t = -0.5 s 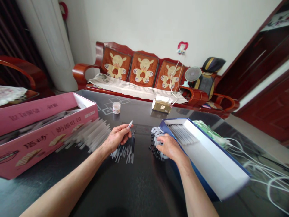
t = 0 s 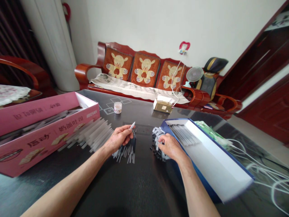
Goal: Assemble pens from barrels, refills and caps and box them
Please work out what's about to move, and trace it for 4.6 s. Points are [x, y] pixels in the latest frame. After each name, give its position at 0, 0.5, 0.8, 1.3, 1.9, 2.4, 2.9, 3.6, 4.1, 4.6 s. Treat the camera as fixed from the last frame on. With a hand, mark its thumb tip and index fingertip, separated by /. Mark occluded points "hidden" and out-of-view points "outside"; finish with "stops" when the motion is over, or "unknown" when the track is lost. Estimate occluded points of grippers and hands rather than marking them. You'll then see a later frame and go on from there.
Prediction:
translucent pen barrel: [131, 128] [132, 128] [134, 131] [139, 138] [139, 140] [140, 141] [179, 120] [189, 131] hidden hidden
translucent pen cap: hidden [155, 144] [157, 139] [146, 136] [144, 138] [144, 141] [189, 124] hidden hidden hidden
left hand: [134, 129]/[136, 128] [134, 130]/[136, 128] [137, 133]/[139, 133] [140, 140]/[142, 143] [139, 141]/[135, 148] [139, 143]/[137, 145] [127, 128]/[130, 119] [111, 119]/[113, 117] [112, 139]/[112, 136] [112, 139]/[112, 137]
right hand: [161, 145]/[159, 144] [158, 146]/[159, 150] [154, 140]/[154, 141] [149, 135]/[147, 133] [146, 136]/[144, 136] [144, 141]/[143, 140] [190, 129]/[188, 129] [197, 132]/[196, 132] [143, 144]/[139, 141] [137, 147]/[133, 145]

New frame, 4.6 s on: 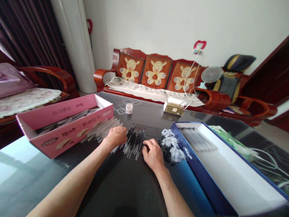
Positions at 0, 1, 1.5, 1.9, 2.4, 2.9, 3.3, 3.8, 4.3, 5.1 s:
translucent pen barrel: [116, 146] [134, 132] [136, 137] [141, 127] [144, 132] [145, 135] [146, 136] [144, 136] [142, 135] [145, 134]
black ink refill: [144, 146] [146, 141] [154, 139] [157, 132] [163, 135] [158, 137] [150, 137] hidden hidden hidden
left hand: [124, 137]/[124, 135] [132, 134]/[136, 131] [139, 131]/[140, 126] [139, 129]/[139, 126] [139, 133]/[142, 131] [141, 135]/[144, 134] [147, 139]/[151, 130] [144, 138]/[152, 132] [142, 137]/[148, 132] [144, 136]/[146, 135]
right hand: [146, 146]/[143, 144] [150, 144]/[146, 141] [156, 137]/[155, 134] [160, 135]/[159, 133] [166, 135]/[165, 134] [160, 135]/[159, 134] [153, 137]/[152, 133] [166, 133]/[161, 132] [160, 137]/[160, 141] [150, 134]/[150, 132]

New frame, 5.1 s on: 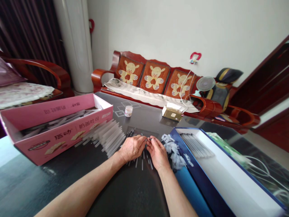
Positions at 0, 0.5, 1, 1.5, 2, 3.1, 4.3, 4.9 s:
translucent pen barrel: [146, 139] [146, 140] [145, 140] [144, 140] [144, 140] [146, 141] [141, 134] [145, 131]
left hand: [145, 142]/[147, 140] [146, 142]/[146, 142] [145, 142]/[145, 143] [144, 141]/[142, 144] [144, 140]/[142, 142] [146, 143]/[144, 144] [147, 140]/[147, 138] [147, 136]/[146, 130]
right hand: [152, 139]/[151, 138] [150, 139]/[150, 137] [149, 140]/[149, 137] [148, 140]/[147, 138] [147, 139]/[146, 137] [151, 138]/[148, 145] [153, 137]/[149, 141] [140, 145]/[139, 147]

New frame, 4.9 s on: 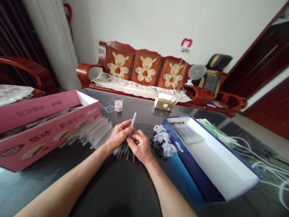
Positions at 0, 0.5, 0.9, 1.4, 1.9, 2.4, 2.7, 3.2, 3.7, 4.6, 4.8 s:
translucent pen barrel: [133, 123] [130, 123] [132, 124] [133, 124] [137, 129] [138, 133] [137, 134] [135, 133] [135, 133] [196, 124] [195, 128]
translucent pen cap: hidden hidden hidden hidden [147, 128] [143, 131] [142, 132] [139, 131] [138, 132] [202, 129] hidden
left hand: [135, 128]/[135, 123] [131, 125]/[132, 126] [132, 125]/[134, 129] [134, 125]/[135, 130] [137, 132]/[139, 132] [138, 136]/[142, 132] [137, 135]/[137, 140] [135, 135]/[132, 137] [134, 134]/[132, 136] [128, 129]/[132, 122] [125, 127]/[129, 121]
right hand: [128, 138]/[128, 140] [145, 130]/[143, 131] [158, 140]/[154, 140] [155, 140]/[153, 141] [150, 126]/[151, 125] [146, 129]/[147, 127] [145, 130]/[145, 127] [142, 129]/[143, 128] [141, 130]/[143, 130] [203, 131]/[201, 130] [203, 133]/[202, 133]

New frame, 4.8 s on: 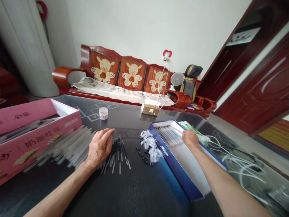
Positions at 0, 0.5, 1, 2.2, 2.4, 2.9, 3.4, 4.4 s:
translucent pen barrel: hidden [87, 157] [85, 161] [105, 139] [111, 136] [114, 132] [116, 135] [121, 141]
black ink refill: hidden [123, 156] [123, 156] [123, 156] [124, 158] [123, 155] [127, 142] [125, 141]
left hand: [111, 137]/[115, 130] [91, 125]/[94, 121] [92, 145]/[94, 144] [109, 135]/[114, 132] [114, 135]/[115, 131] [111, 137]/[116, 131] [116, 138]/[119, 129] [122, 144]/[125, 138]
right hand: [185, 134]/[184, 134] [177, 128]/[176, 128] [128, 148]/[123, 147] [129, 146]/[126, 145] [128, 147]/[127, 145] [130, 148]/[130, 151] [131, 139]/[131, 134] [132, 138]/[135, 135]

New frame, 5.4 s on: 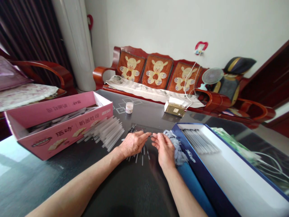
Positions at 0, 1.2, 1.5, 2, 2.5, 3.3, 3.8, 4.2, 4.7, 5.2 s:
translucent pen cap: hidden [158, 134] [151, 136] [148, 135] [148, 136] [148, 136] [148, 136] [163, 138] [157, 148] hidden
left hand: [146, 139]/[151, 133] [144, 137]/[147, 131] [146, 139]/[148, 137] [145, 139]/[144, 141] [146, 139]/[143, 143] [146, 139]/[143, 143] [146, 138]/[142, 142] [145, 138]/[141, 141] [146, 139]/[142, 141] [146, 139]/[145, 139]
right hand: [160, 133]/[157, 134] [159, 133]/[159, 131] [154, 136]/[155, 133] [152, 137]/[153, 134] [151, 137]/[152, 134] [151, 137]/[152, 134] [151, 137]/[152, 134] [162, 139]/[162, 134] [161, 143]/[159, 144] [153, 138]/[154, 136]

